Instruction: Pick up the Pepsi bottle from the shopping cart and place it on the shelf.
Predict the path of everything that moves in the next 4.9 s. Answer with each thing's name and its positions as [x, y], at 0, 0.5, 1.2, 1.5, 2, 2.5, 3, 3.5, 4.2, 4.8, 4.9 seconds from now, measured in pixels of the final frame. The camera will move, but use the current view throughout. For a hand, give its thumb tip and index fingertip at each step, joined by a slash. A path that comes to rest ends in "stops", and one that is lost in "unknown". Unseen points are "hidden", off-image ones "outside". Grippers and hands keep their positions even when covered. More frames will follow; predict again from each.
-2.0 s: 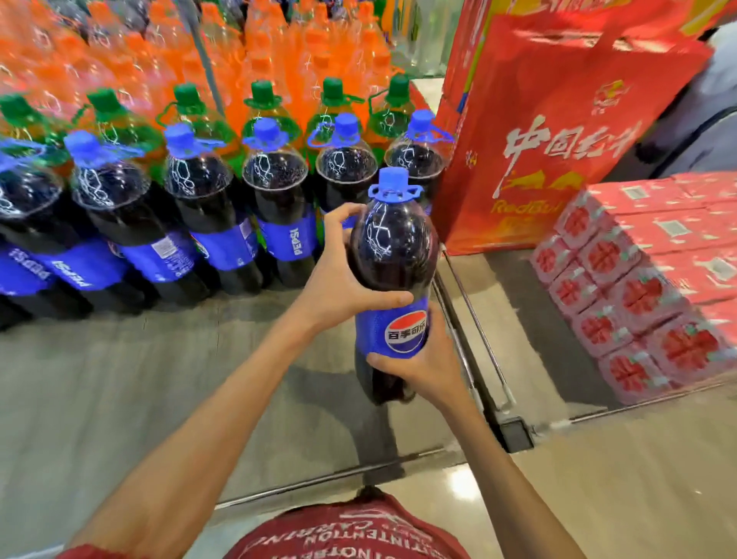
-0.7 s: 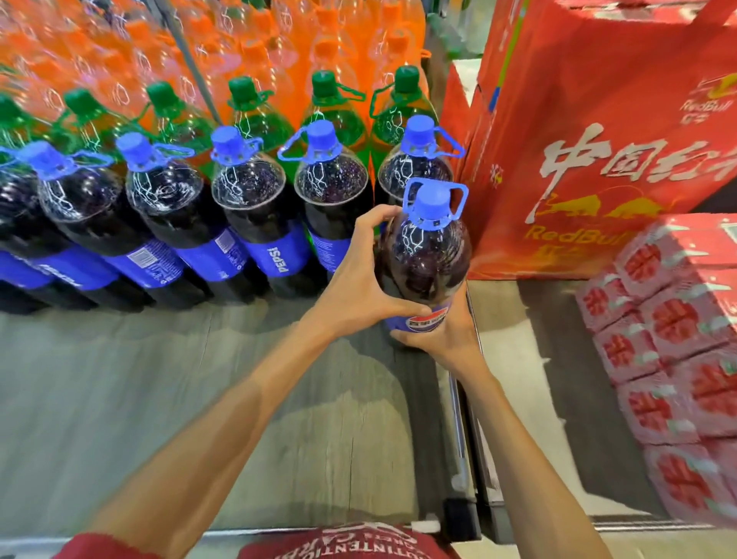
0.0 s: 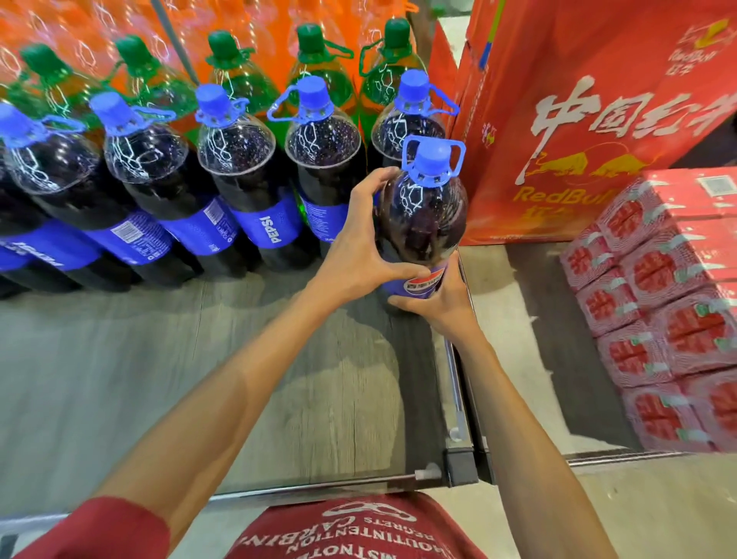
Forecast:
large Pepsi bottle: [420, 233] [419, 240] [392, 278] stops
left hand: [428, 270]/[387, 176] [413, 273]/[390, 177] [309, 360]/[335, 321] [312, 495]/[353, 450] outside unknown
right hand: [391, 302]/[425, 246] [395, 302]/[425, 266] [373, 445]/[430, 417] outside outside unknown

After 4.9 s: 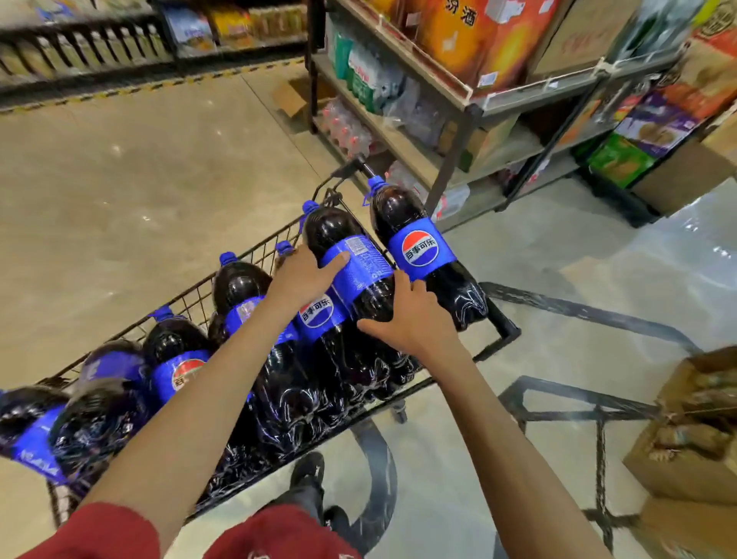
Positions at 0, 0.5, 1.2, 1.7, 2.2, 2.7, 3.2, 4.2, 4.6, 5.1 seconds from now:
large Pepsi bottle: [357, 269] [364, 279] [368, 277] [281, 310] outside hidden hidden hidden hidden hidden
left hand: [353, 252]/[323, 258] [348, 227]/[306, 235] [357, 224]/[306, 206] [272, 263]/[195, 271] outside unknown
right hand: [358, 324]/[398, 274] [340, 301]/[372, 281] [376, 298]/[369, 281] [323, 358]/[295, 306] outside/[80, 553] outside unknown

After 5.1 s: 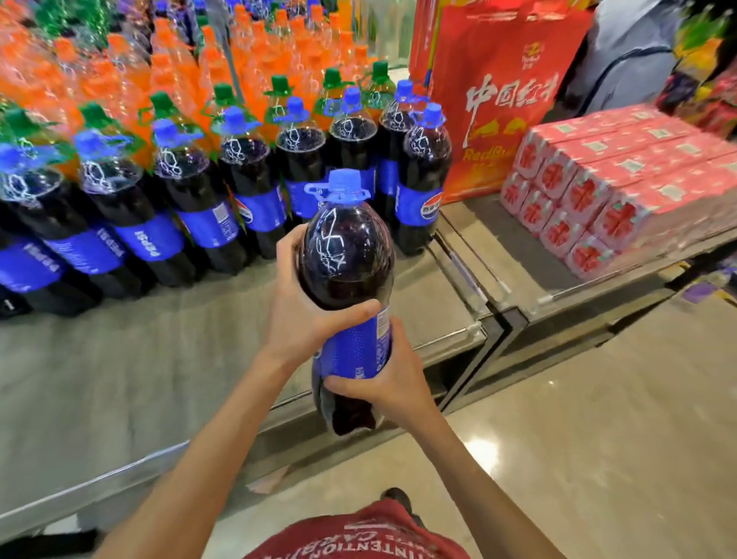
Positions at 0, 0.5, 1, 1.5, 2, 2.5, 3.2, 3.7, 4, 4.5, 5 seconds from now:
large Pepsi bottle: [349, 309] [378, 250] [367, 231] [368, 214] [373, 201] [377, 192] [375, 189] [370, 192] [370, 192] [370, 192] hidden
left hand: [375, 305]/[318, 231] [403, 250]/[353, 189] [383, 242]/[349, 183] [380, 234]/[350, 171] [374, 219]/[351, 159] [378, 210]/[351, 155] [378, 209]/[347, 152] [364, 215]/[341, 174] [380, 250]/[373, 229] [527, 332]/[533, 298] outside
right hand: [324, 382]/[365, 322] [363, 313]/[390, 268] [352, 287]/[381, 250] [348, 267]/[377, 226] [354, 249]/[390, 218] [360, 240]/[398, 217] [358, 235]/[393, 220] [377, 241]/[396, 224] [415, 272]/[433, 249] [576, 397]/[616, 387] outside

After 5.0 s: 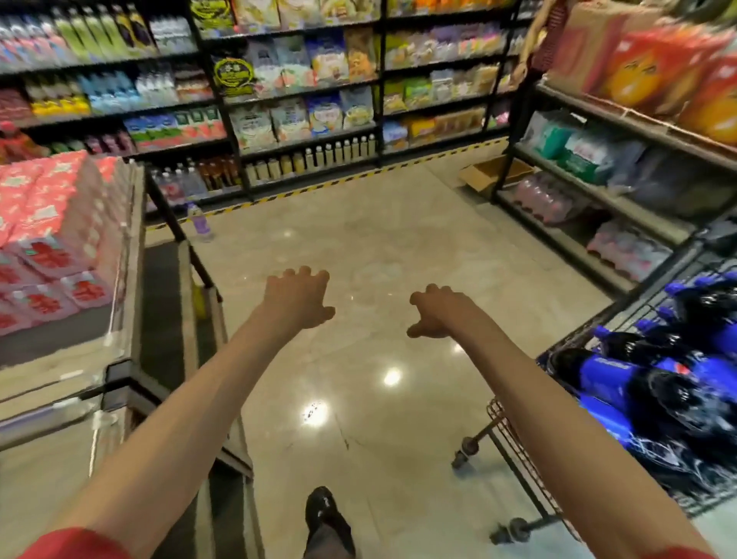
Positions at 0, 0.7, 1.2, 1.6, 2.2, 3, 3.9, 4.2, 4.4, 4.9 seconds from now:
left hand: [335, 308]/[322, 278] [670, 321]/[663, 287] outside outside outside outside outside outside outside outside
right hand: [408, 330]/[414, 299] outside outside outside outside outside outside outside outside outside

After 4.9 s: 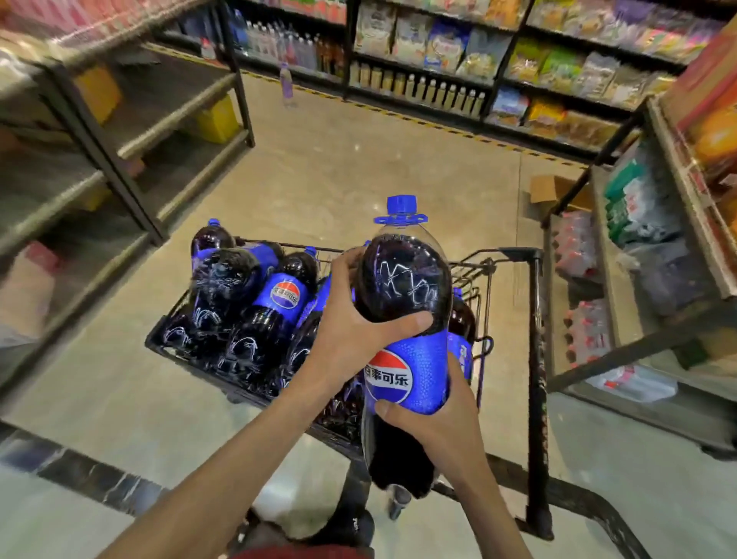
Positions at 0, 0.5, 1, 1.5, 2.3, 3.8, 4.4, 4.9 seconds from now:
large Pepsi bottle: [403, 352] [47, 352] outside outside outside outside outside outside
left hand: [428, 323]/[378, 256] outside outside outside outside outside outside outside
right hand: [378, 410]/[412, 348] [17, 442]/[85, 345] outside outside outside outside outside outside

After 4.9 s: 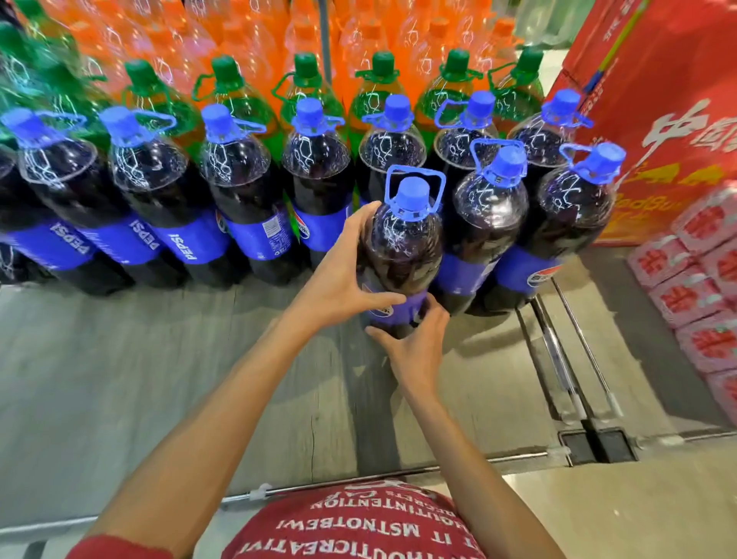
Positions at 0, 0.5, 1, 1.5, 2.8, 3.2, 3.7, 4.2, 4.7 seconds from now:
large Pepsi bottle: [402, 259] [402, 240] [400, 241] [399, 239] [399, 239] hidden hidden hidden hidden
left hand: [401, 299]/[372, 210] [407, 276]/[373, 188] [408, 269]/[370, 186] [385, 271]/[362, 198] outside outside unknown
right hand: [365, 329]/[420, 295] [372, 304]/[424, 288] [372, 304]/[417, 292] [379, 308]/[421, 288] outside outside unknown

